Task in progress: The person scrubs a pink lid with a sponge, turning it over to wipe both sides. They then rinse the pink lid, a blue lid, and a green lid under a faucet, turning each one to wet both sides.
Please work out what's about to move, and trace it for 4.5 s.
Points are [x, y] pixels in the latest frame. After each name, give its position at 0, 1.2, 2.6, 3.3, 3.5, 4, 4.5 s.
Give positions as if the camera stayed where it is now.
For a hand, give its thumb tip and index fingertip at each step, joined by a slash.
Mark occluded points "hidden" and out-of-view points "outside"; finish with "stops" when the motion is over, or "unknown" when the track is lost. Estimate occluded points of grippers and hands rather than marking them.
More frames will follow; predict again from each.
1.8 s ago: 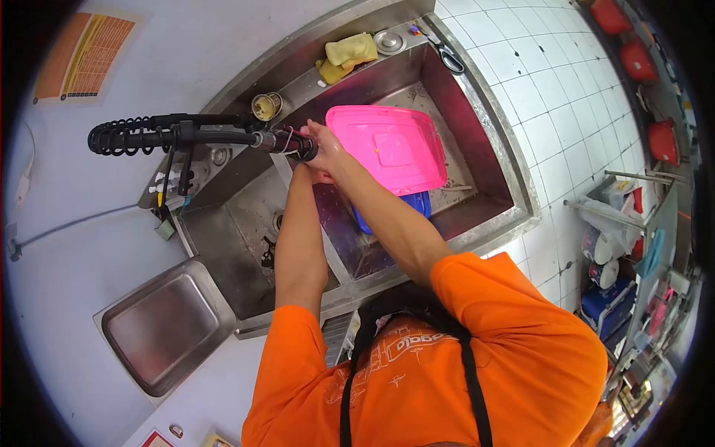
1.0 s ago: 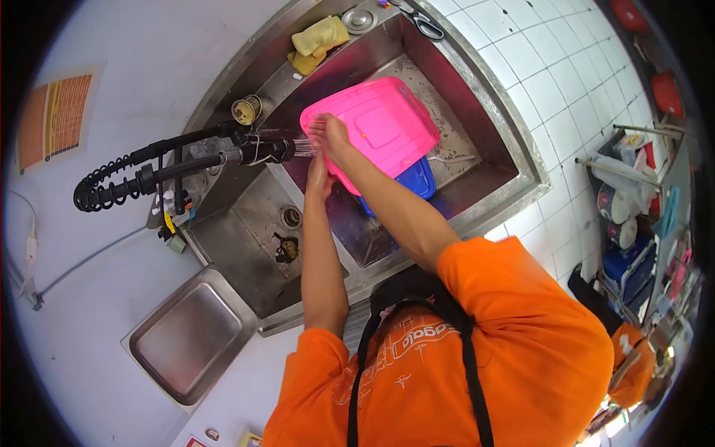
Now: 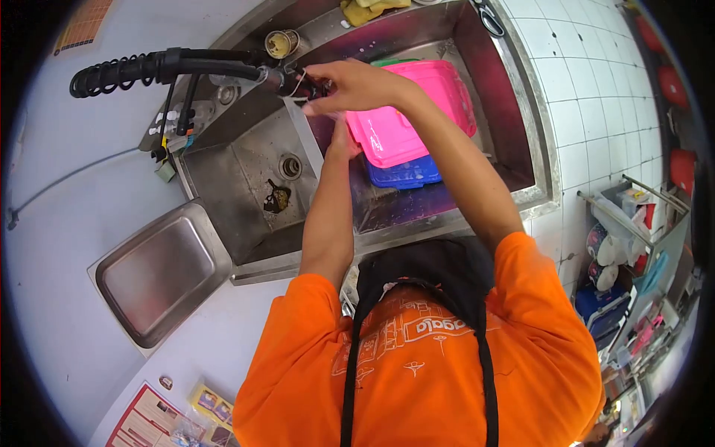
pink plastic lid with yellow handle: [416, 112] [408, 131] [379, 143] [391, 138] [403, 119] [406, 125] [361, 146]
black spring faucet sprayer: [290, 84] [338, 86] [335, 101] [321, 109] [303, 90] [307, 75] [292, 86]
left hand: [344, 103]/[365, 106] [347, 103]/[364, 109] [312, 106]/[328, 107] [338, 136]/[349, 128] [352, 134]/[361, 126] [343, 143]/[355, 133] [317, 174]/[321, 166]
right hand: [313, 107]/[298, 74] [360, 116]/[373, 91] [353, 124]/[355, 108] [336, 131]/[345, 109] [314, 112]/[317, 92] [314, 95]/[316, 77] [316, 84]/[301, 78]

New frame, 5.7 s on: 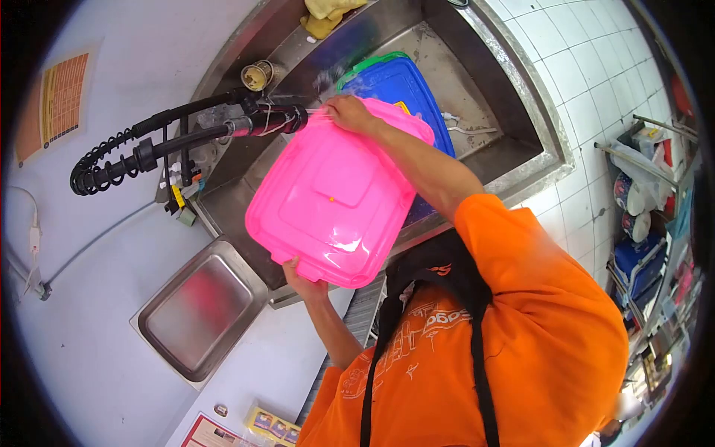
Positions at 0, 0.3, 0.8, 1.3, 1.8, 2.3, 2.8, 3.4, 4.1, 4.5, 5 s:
pink plastic lid with yellow handle: [340, 188] [339, 184] [320, 203] [323, 202] [309, 198] [306, 169] [297, 145] [372, 124] [371, 145] [353, 152] [341, 164]
left hand: [293, 255]/[291, 230] [290, 255]/[287, 231] [264, 272]/[264, 258] [276, 271]/[271, 260] [260, 266]/[259, 256] [246, 234]/[249, 224] [228, 214]/[232, 202] [360, 132]/[327, 127] [354, 100]/[351, 87] [362, 85]/[352, 71] [351, 97]/[346, 80]
right hand: [317, 115]/[318, 109] [331, 104]/[332, 95] [316, 108]/[322, 115] [331, 106]/[337, 109] [340, 122]/[333, 111] [350, 103]/[347, 102] [347, 82]/[341, 88] [446, 88]/[438, 90] [452, 123]/[445, 118] [433, 126]/[426, 123] [414, 128]/[406, 126]

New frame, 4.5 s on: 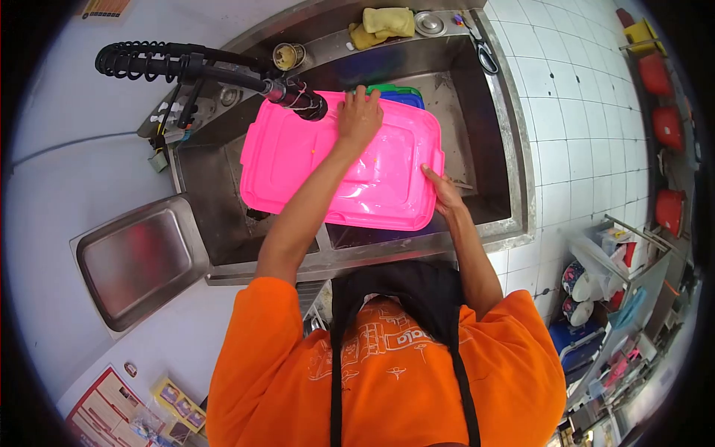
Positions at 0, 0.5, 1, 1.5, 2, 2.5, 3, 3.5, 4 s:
pink plastic lid with yellow handle: [344, 160] [330, 167] [344, 139] [416, 138] [409, 138] [402, 126] [362, 149] [310, 180] [251, 214]
left hand: [378, 105]/[375, 89] [365, 111]/[368, 95] [415, 186]/[425, 161] [362, 99]/[362, 82] [358, 161]/[335, 143] [390, 188]/[383, 172] [270, 155]/[271, 151] [231, 218]/[243, 206] [167, 272]/[176, 258]
right hand: [424, 163]/[418, 159] [407, 159]/[400, 155] [437, 137]/[420, 139] [498, 156]/[491, 151] [487, 155]/[482, 151] [486, 140]/[479, 134] [447, 134]/[437, 134] [392, 149]/[394, 148] [325, 129]/[320, 137]

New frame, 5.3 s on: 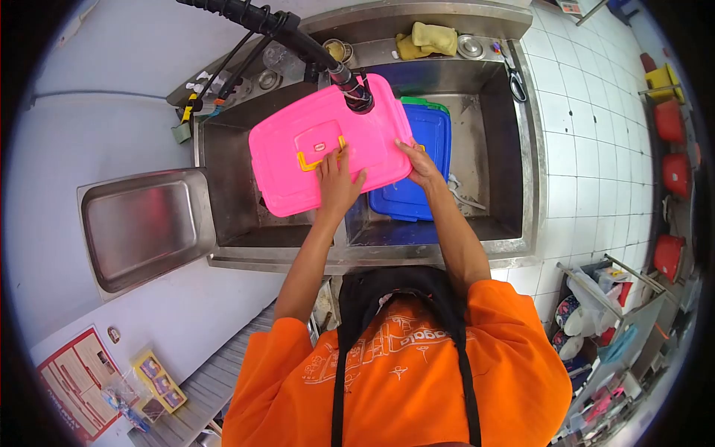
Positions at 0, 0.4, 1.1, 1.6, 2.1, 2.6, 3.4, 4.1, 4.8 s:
pink plastic lid with yellow handle: [326, 145] [358, 138] [374, 163] [448, 148] [419, 132] [412, 114] [427, 127] [357, 142] [337, 158]
left hand: [365, 168]/[347, 144] [425, 154]/[429, 124] [365, 101]/[360, 103] [378, 104]/[374, 97] [351, 94]/[352, 99] [344, 88]/[347, 89] [346, 117]/[352, 114] [315, 192]/[302, 175] [296, 213]/[288, 198]
right hand: [395, 138]/[393, 130] [430, 155]/[429, 145] [447, 185]/[448, 167] [518, 195]/[525, 173] [476, 163]/[475, 158] [480, 142]/[472, 141] [509, 157]/[499, 145] [416, 137]/[421, 144] [383, 131]/[389, 115]

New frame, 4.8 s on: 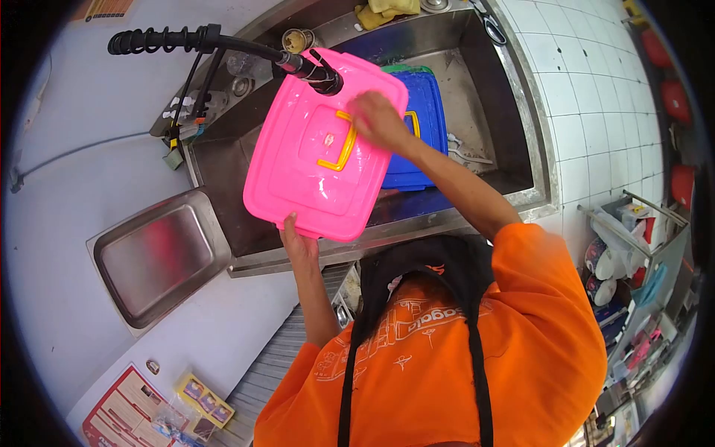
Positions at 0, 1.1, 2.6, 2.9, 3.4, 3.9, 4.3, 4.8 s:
pink plastic lid with yellow handle: [323, 145] [334, 101] [288, 179] [305, 175] [375, 166] [454, 97] [444, 129] [508, 167]
left hand: [294, 210]/[284, 196] [288, 149]/[282, 134] [254, 256]/[245, 239] [253, 238]/[248, 222] [320, 168]/[332, 155] [525, 76]/[511, 92] [354, 186]/[363, 171] [458, 226]/[443, 232]
right hand: [361, 107]/[364, 89] [360, 112]/[347, 94] [348, 56]/[342, 74] [384, 105]/[373, 117] [437, 142]/[443, 152] [447, 131]/[430, 133] [538, 139]/[540, 123] [578, 142]/[580, 134]

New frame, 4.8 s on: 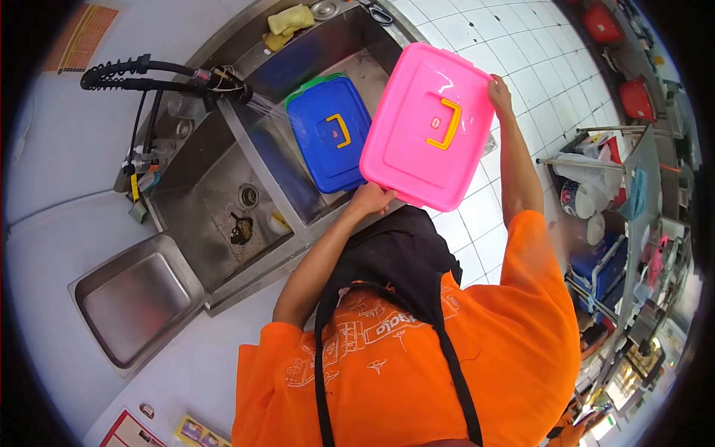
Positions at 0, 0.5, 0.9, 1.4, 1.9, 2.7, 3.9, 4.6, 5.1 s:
blue plastic lid with yellow handle: [331, 132] [331, 132] [328, 128] [330, 129] [317, 113] [297, 104] [296, 92] [306, 110] [281, 140]
left hand: [397, 191]/[385, 204] [307, 150]/[308, 153] [304, 144]/[301, 152] [315, 140]/[309, 150] [280, 123]/[295, 128] [259, 137]/[269, 134] [281, 115]/[289, 110] [293, 159]/[294, 147] [273, 199]/[271, 183]
right hand: [490, 77]/[491, 72] [407, 76]/[405, 67] [342, 100]/[361, 95] [345, 100]/[368, 100] [322, 79]/[340, 91] [281, 71]/[290, 61] [266, 100]/[266, 90] [242, 113]/[247, 93] [251, 104]/[257, 105]

